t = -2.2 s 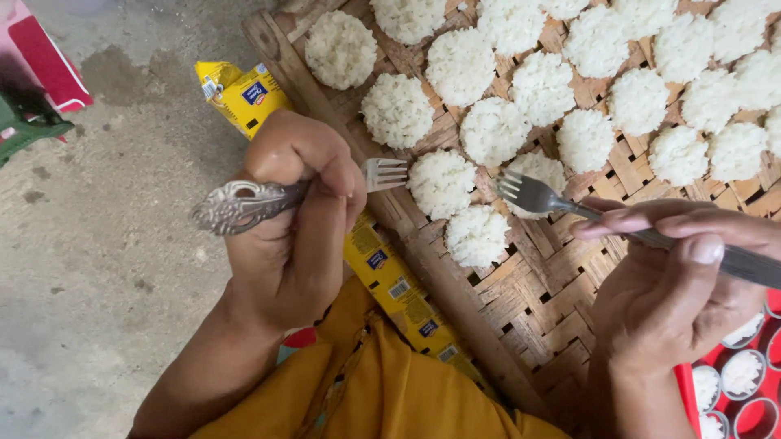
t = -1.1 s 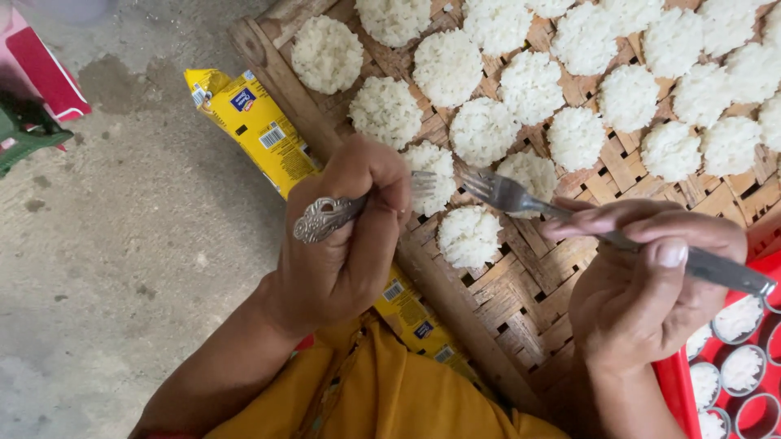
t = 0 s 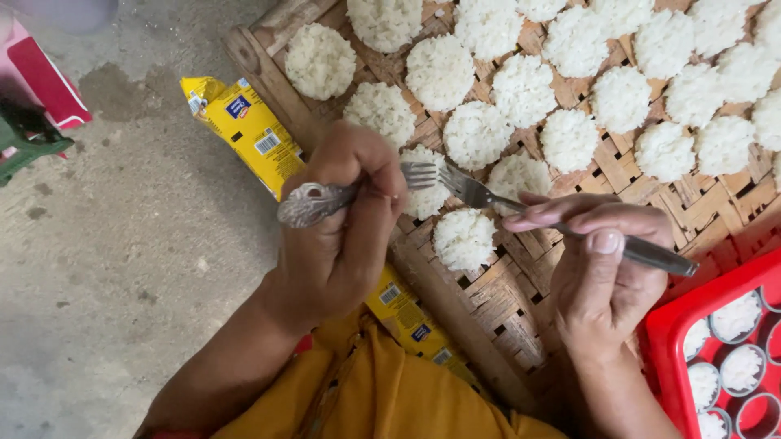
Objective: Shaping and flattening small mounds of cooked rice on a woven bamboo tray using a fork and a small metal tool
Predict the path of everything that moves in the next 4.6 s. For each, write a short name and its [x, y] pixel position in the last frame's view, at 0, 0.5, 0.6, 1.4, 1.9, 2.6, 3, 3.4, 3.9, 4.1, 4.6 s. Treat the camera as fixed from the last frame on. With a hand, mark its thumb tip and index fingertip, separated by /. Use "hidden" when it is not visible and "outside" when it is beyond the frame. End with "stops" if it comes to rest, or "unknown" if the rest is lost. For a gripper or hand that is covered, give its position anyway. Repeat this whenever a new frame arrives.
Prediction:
metal fork with ornate handle: [348, 195] [339, 194] [334, 192] [322, 206] [292, 173] [268, 182] [281, 181] [276, 183] [304, 177] [303, 181] [299, 174]
metal fork with plain handle: [565, 224] [579, 209] [589, 206] [554, 201] [519, 148] [537, 131] [512, 119] [497, 125] [555, 152] [531, 135] [535, 152]
left hand: [378, 177]/[382, 201] [367, 175]/[371, 202] [364, 175]/[369, 199] [359, 188]/[365, 207] [326, 152]/[327, 170] [293, 160]/[299, 175] [306, 158]/[311, 177] [304, 162]/[311, 173] [335, 156]/[338, 187] [334, 154]/[341, 186] [326, 154]/[334, 176]
right hand: [609, 233]/[590, 229] [628, 213]/[608, 209] [635, 211]/[618, 205] [600, 203]/[570, 202] [569, 144]/[546, 144] [585, 127]/[564, 129] [559, 110]/[533, 113] [544, 121]/[521, 118] [596, 147]/[574, 140] [565, 131]/[538, 128] [566, 139]/[539, 142]

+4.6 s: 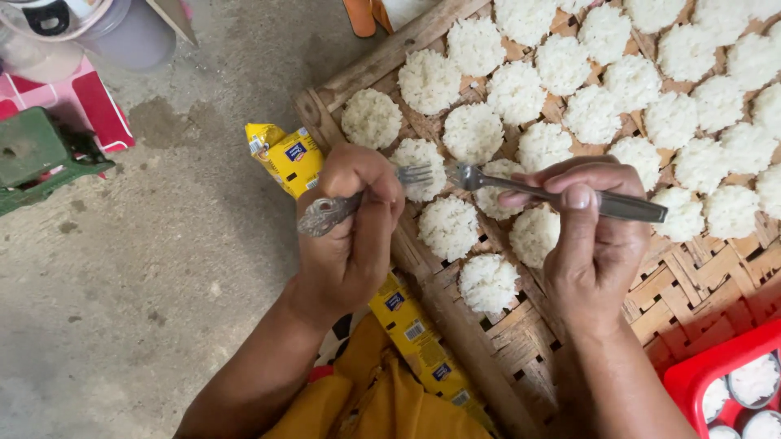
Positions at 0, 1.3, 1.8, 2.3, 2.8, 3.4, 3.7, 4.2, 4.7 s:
metal fork with ornate handle: [355, 200] [350, 211] [364, 182] [305, 149] [311, 176] [319, 178] [311, 185] [319, 190] [261, 139]
metal fork with plain handle: [555, 195] [551, 205] [537, 193] [565, 180] [555, 180] [534, 176] [544, 175] [528, 174] [501, 118]
left hand: [378, 185]/[385, 203] [375, 187]/[380, 208] [379, 171]/[390, 167] [326, 148]/[323, 125] [330, 171]/[320, 166] [337, 174]/[323, 171] [326, 179]/[315, 178] [334, 185]/[324, 185] [275, 133]/[260, 133]
right hand: [583, 186]/[559, 187] [585, 202]/[565, 198] [575, 194]/[546, 189] [604, 181]/[587, 175] [594, 179]/[575, 175] [580, 173]/[557, 171] [589, 170]/[567, 168] [569, 170]/[546, 169] [548, 106]/[530, 108]

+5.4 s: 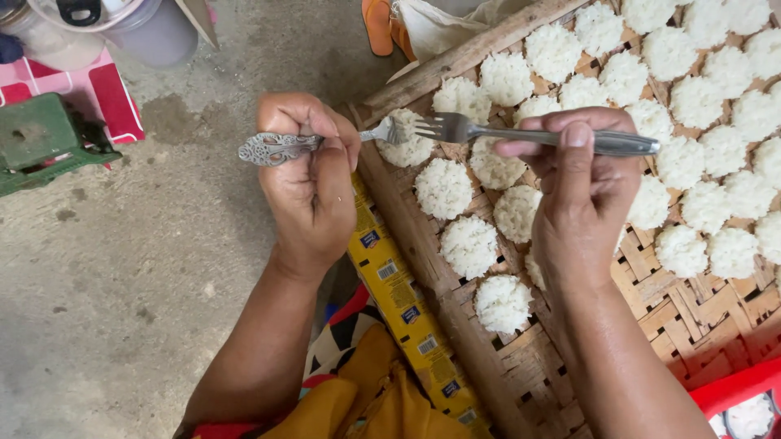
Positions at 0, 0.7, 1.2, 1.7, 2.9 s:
metal fork with ornate handle: [317, 141] [306, 151] [306, 151] [300, 147] [296, 159]
metal fork with plain handle: [537, 135] [518, 119] [511, 129] [524, 148] [521, 134]
left hand: [327, 135]/[324, 134] [318, 147]/[311, 147] [318, 147]/[312, 143] [310, 142]/[305, 139] [311, 153]/[299, 153]
right hand: [571, 128]/[555, 126] [556, 109]/[537, 108] [549, 119]/[529, 116] [559, 137]/[537, 139] [555, 127]/[534, 125]

